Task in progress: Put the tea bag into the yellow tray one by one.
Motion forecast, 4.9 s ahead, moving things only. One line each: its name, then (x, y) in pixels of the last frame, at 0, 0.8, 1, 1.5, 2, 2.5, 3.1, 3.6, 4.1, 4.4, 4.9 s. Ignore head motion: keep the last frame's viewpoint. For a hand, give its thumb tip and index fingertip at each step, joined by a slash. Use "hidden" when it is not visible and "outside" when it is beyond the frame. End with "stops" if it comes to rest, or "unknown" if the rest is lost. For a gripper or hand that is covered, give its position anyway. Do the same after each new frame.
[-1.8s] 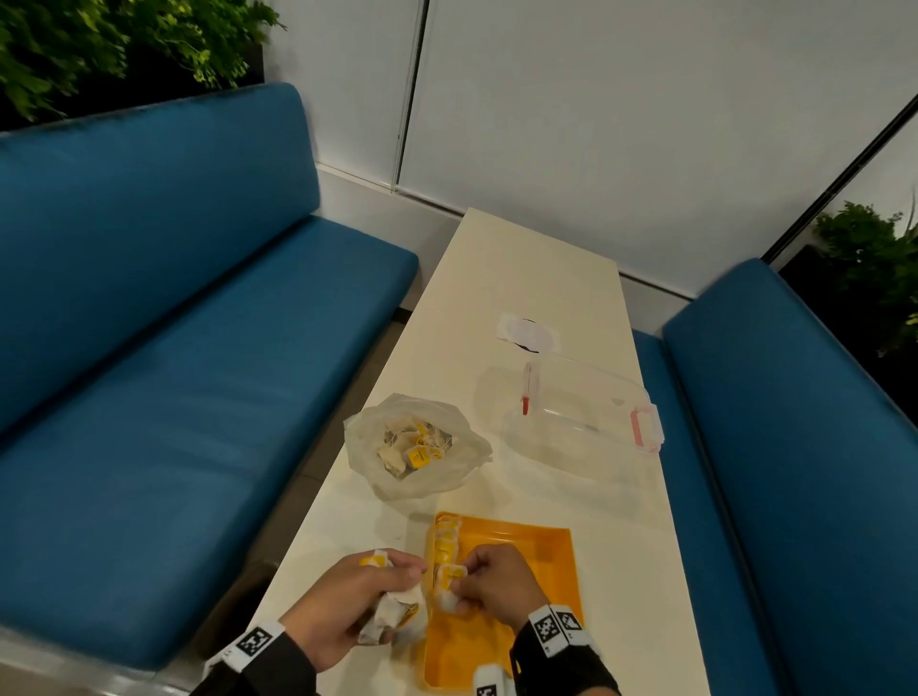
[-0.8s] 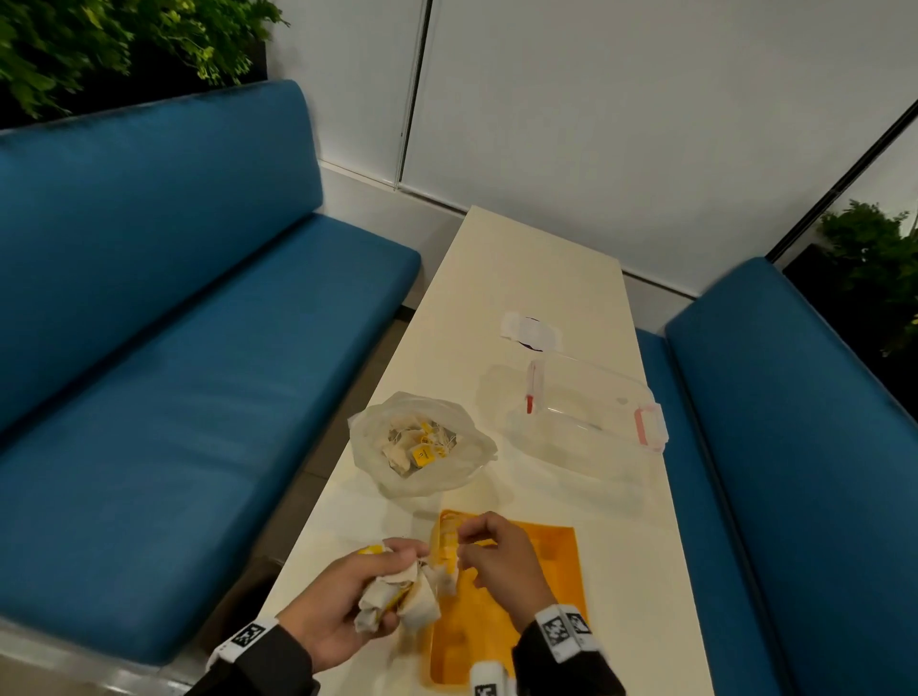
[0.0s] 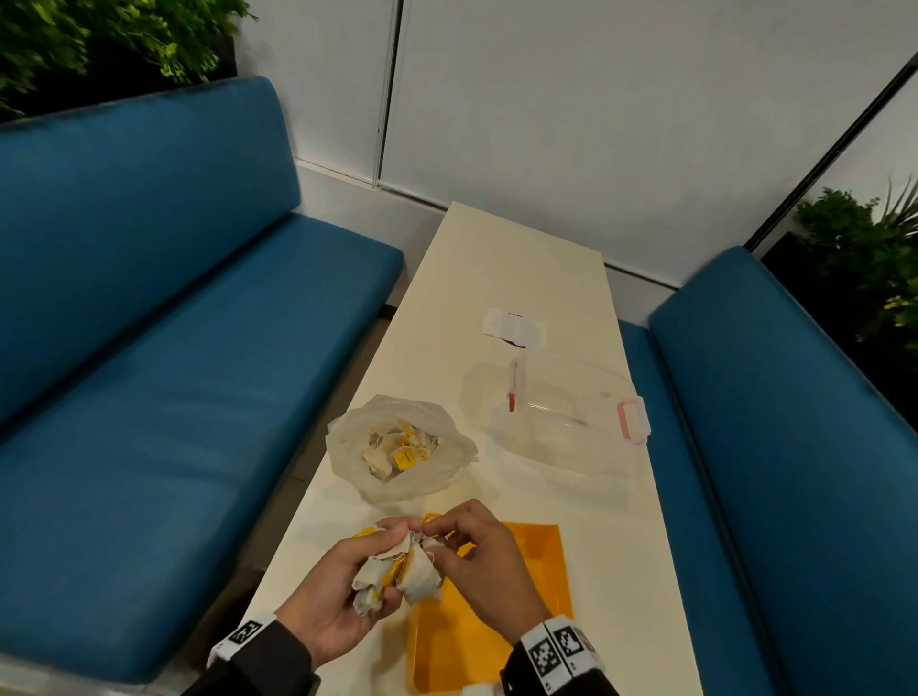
bunch of white tea bags with yellow tags: (394, 571) (395, 579) (395, 580) (390, 579) (369, 591) (392, 617) (390, 620) (391, 583) (395, 583) (395, 580) (370, 582)
white tea bag with yellow tag: hidden (446, 547) (435, 550) (439, 545) (448, 596) hidden hidden hidden hidden hidden hidden
white tea bag with yellow tag: hidden hidden hidden hidden hidden hidden hidden hidden (427, 534) (429, 527) (463, 568)
left hand: (409, 530)/(424, 530) (410, 540)/(424, 534) (409, 541)/(422, 535) (404, 537)/(419, 533) (387, 552)/(400, 550) (416, 585)/(430, 585) (413, 586)/(425, 584) (402, 516)/(430, 540) (415, 528)/(427, 534) (417, 541)/(422, 539) (395, 543)/(401, 539)
right hand: (426, 547)/(423, 535) (462, 548)/(455, 539) (445, 544)/(445, 539) (445, 545)/(451, 542) (456, 604)/(458, 590) (430, 589)/(439, 585) (439, 585)/(442, 578) (402, 582)/(404, 554) (436, 531)/(434, 537) (434, 534)/(434, 533) (472, 562)/(477, 566)

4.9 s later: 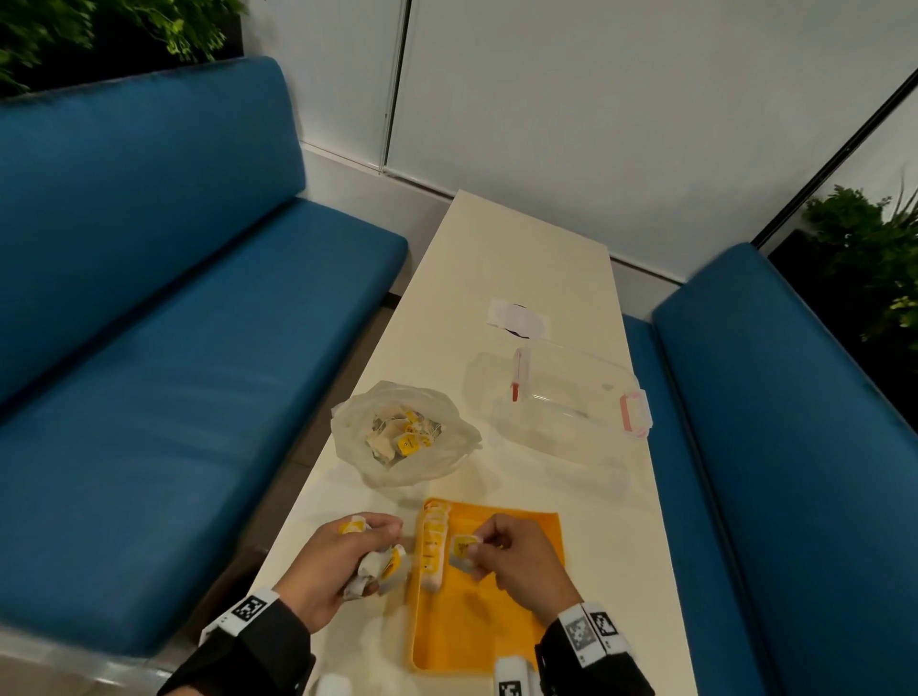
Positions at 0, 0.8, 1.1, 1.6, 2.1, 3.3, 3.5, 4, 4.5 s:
bunch of white tea bags with yellow tags: (373, 564) (394, 556) (393, 556) (373, 557) (377, 552) (380, 562) (383, 557) (399, 552) (396, 552)
white tea bag with yellow tag: (465, 552) (431, 582) hidden hidden hidden hidden hidden hidden hidden
white tea bag with yellow tag: hidden hidden hidden hidden (412, 545) (456, 562) (444, 603) (431, 584) hidden
left hand: (398, 526)/(404, 523) (428, 568)/(421, 551) (428, 570)/(421, 553) (386, 518)/(400, 512) (404, 511)/(407, 502) (415, 564)/(413, 546) (418, 574)/(414, 554) (423, 573)/(422, 536) (420, 574)/(421, 538)
right hand: (474, 548)/(479, 551) (434, 578)/(441, 577) (438, 569)/(445, 564) (427, 558)/(427, 541) (418, 549)/(419, 522) (461, 567)/(467, 566) (447, 603)/(455, 598) (433, 595)/(442, 579) (432, 582)/(445, 571)

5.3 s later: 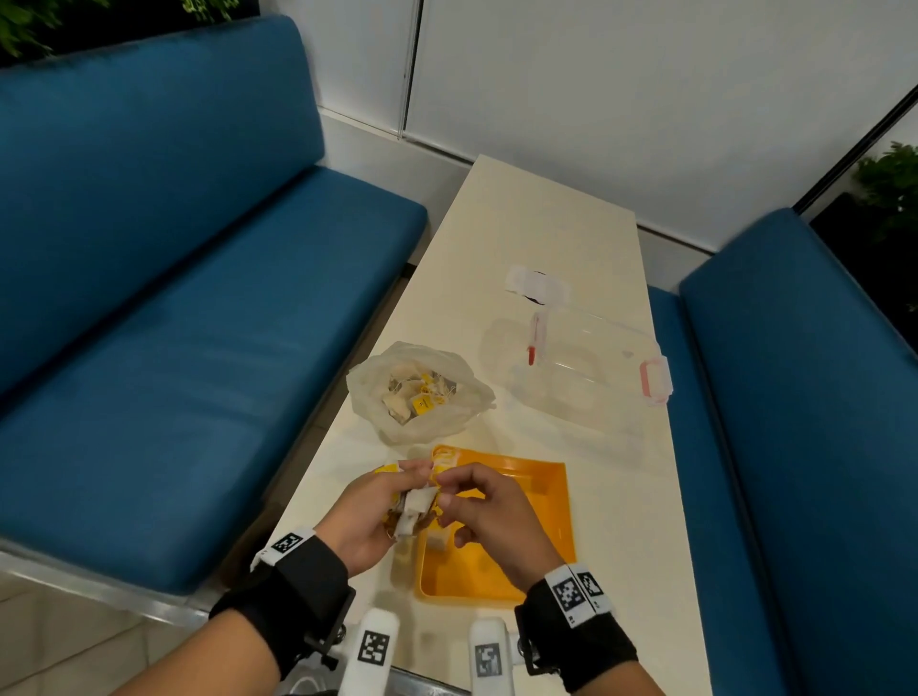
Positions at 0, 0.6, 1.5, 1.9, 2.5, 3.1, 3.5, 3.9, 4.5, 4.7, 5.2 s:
bunch of white tea bags with yellow tags: (412, 507) (409, 486) (405, 496) (360, 484) (382, 502) (398, 507) (393, 514) (387, 599) (381, 594) (368, 534) (401, 490)
white tea bag with yellow tag: hidden (428, 479) (444, 476) (466, 500) (472, 543) (441, 548) (438, 545) (436, 543) (436, 543) hidden hidden
white tea bag with yellow tag: hidden hidden (380, 657) (380, 657) (380, 657) (380, 657) (380, 657) (380, 657) (399, 645) (418, 562) (449, 488)
left hand: (429, 471)/(439, 467) (417, 448)/(424, 439) (438, 487)/(442, 473) (390, 467)/(394, 455) (415, 498)/(415, 492) (432, 520)/(427, 509) (422, 529)/(419, 523) (379, 646)/(401, 628) (389, 636)/(400, 620) (403, 562)/(400, 549) (442, 495)/(431, 482)
right hand: (441, 500)/(439, 485) (424, 473)/(441, 485) (455, 467)/(456, 468) (474, 492)/(480, 491) (482, 537)/(483, 531) (443, 543)/(450, 530) (444, 538)/(452, 522) (449, 524)/(461, 523) (450, 518)/(460, 528) (454, 497)/(463, 517) (460, 486)/(466, 480)

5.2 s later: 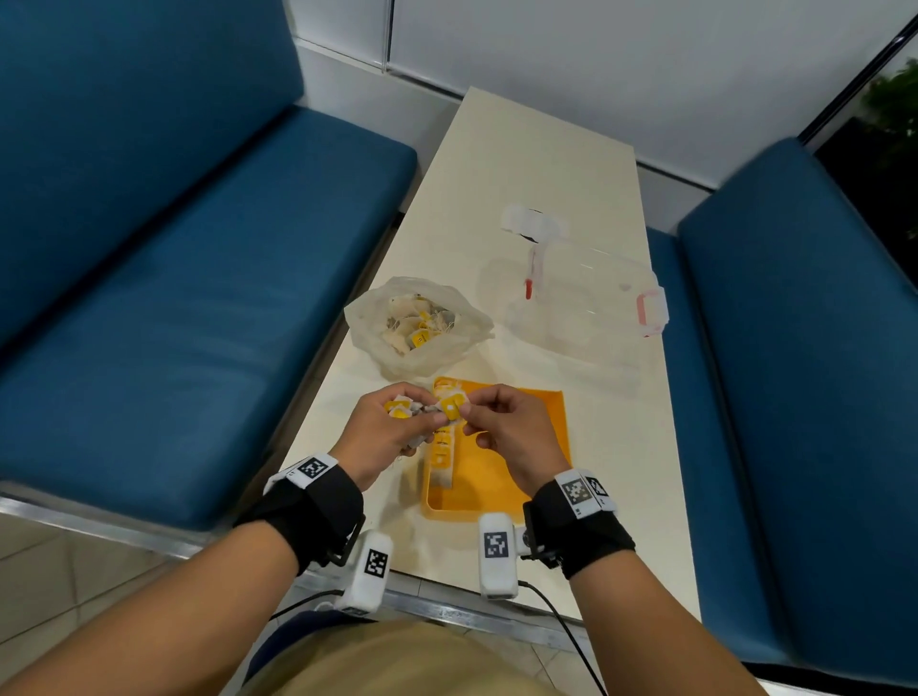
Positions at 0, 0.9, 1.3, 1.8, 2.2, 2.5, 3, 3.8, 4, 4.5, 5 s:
bunch of white tea bags with yellow tags: (404, 415) (409, 427) (408, 428) (409, 430) (408, 429) (399, 440) (412, 430) (415, 425) (416, 418) (410, 408) (423, 410)
white tea bag with yellow tag: (452, 406) (447, 480) (442, 482) stops
white tea bag with yellow tag: hidden hidden hidden hidden hidden hidden hidden (441, 387) (443, 384) (473, 418) (465, 415)
left hand: (445, 418)/(434, 406) (442, 443)/(429, 423) (441, 444)/(429, 427) (440, 447)/(429, 428) (440, 445)/(428, 428) (419, 390)/(428, 412) (400, 361)/(451, 401) (446, 392)/(453, 400) (449, 397)/(451, 399) (451, 420)/(447, 397) (463, 422)/(449, 418)
right hand: (462, 409)/(468, 403) (446, 468)/(451, 468) (448, 472)/(449, 467) (445, 465)/(443, 463) (450, 465)/(441, 460) (456, 432)/(457, 427) (420, 420)/(409, 393) (448, 393)/(456, 387) (454, 382)/(463, 380) (471, 405)/(480, 408) (469, 419)/(475, 422)

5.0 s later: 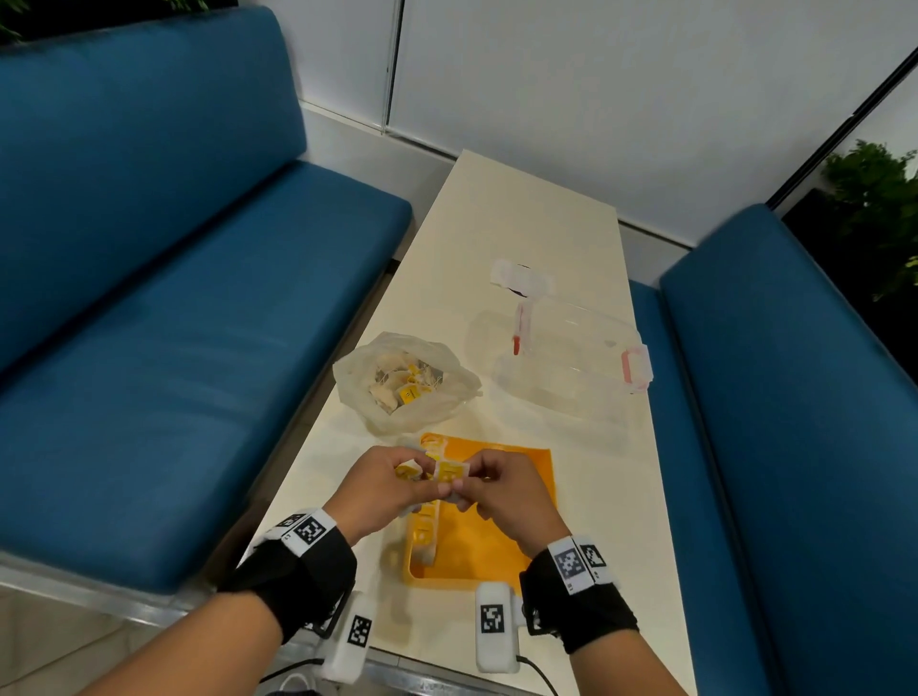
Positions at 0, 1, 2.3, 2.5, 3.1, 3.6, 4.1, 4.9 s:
bunch of white tea bags with yellow tags: (409, 471) (391, 504) (394, 517) (394, 514) (398, 509) (390, 513) (386, 557) (389, 563)
white tea bag with yellow tag: (452, 478) (426, 552) (422, 560) (422, 560) (422, 560) (422, 560) hidden hidden
white tea bag with yellow tag: hidden hidden (401, 483) (414, 479) (431, 475) (443, 487) (424, 555) (426, 552)
left hand: (449, 485)/(435, 479) (426, 510)/(402, 525) (397, 424)/(441, 466) (421, 446)/(438, 473) (428, 484)/(425, 488) (418, 464)/(418, 473) (425, 515)/(398, 531) (424, 515)/(400, 544)
right hand: (456, 481)/(462, 485) (431, 565)/(442, 537) (413, 483)/(412, 469) (432, 474)/(427, 465) (443, 456)/(434, 437) (451, 483)/(456, 486) (432, 554)/(434, 547) (422, 571)/(438, 548)

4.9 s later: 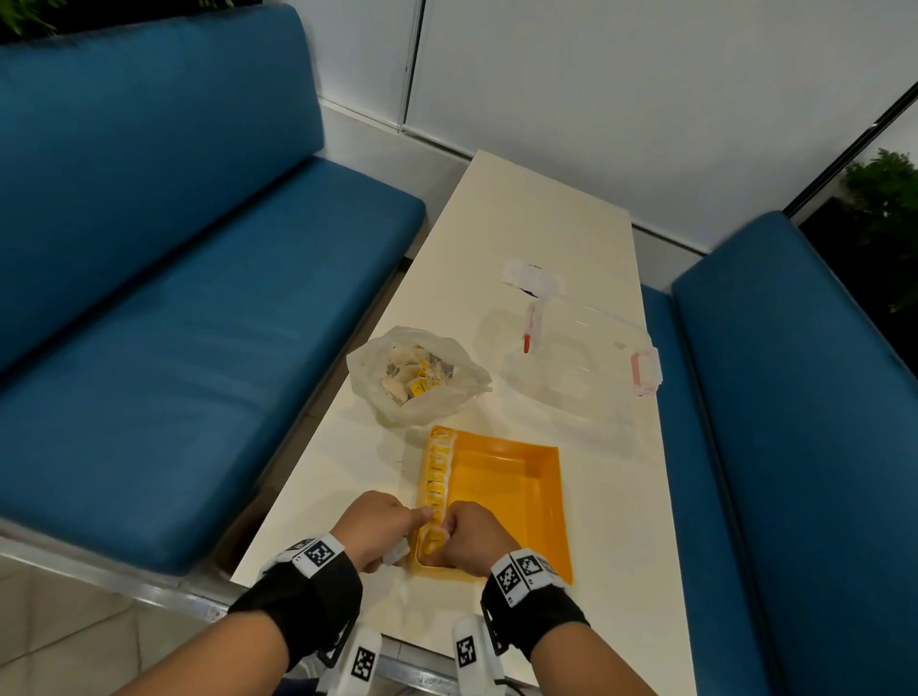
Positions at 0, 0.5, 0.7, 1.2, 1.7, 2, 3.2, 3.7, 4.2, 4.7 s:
bunch of white tea bags with yellow tags: (394, 551) (392, 548) (381, 541) (398, 497) (409, 476) (413, 488) hidden hidden hidden (392, 474)
white tea bag with yellow tag: hidden hidden hidden hidden hidden (429, 460) (473, 457) (458, 453) stops
left hand: (430, 505)/(406, 533) (430, 507)/(403, 535) (403, 483)/(407, 521) (400, 447)/(423, 467) (415, 430)/(439, 444) (420, 465)/(443, 450) (435, 491)/(416, 479) (431, 501)/(415, 486) (431, 509)/(415, 491) (401, 477)/(420, 469)
right hand: (427, 560)/(443, 538) (426, 557)/(436, 537) (425, 558)/(439, 536) (441, 490)/(418, 478) (417, 487)/(417, 478) (444, 450)/(448, 448) (493, 451)/(479, 456) (478, 449)/(468, 453) (473, 443)/(473, 439) (479, 442)/(480, 442)

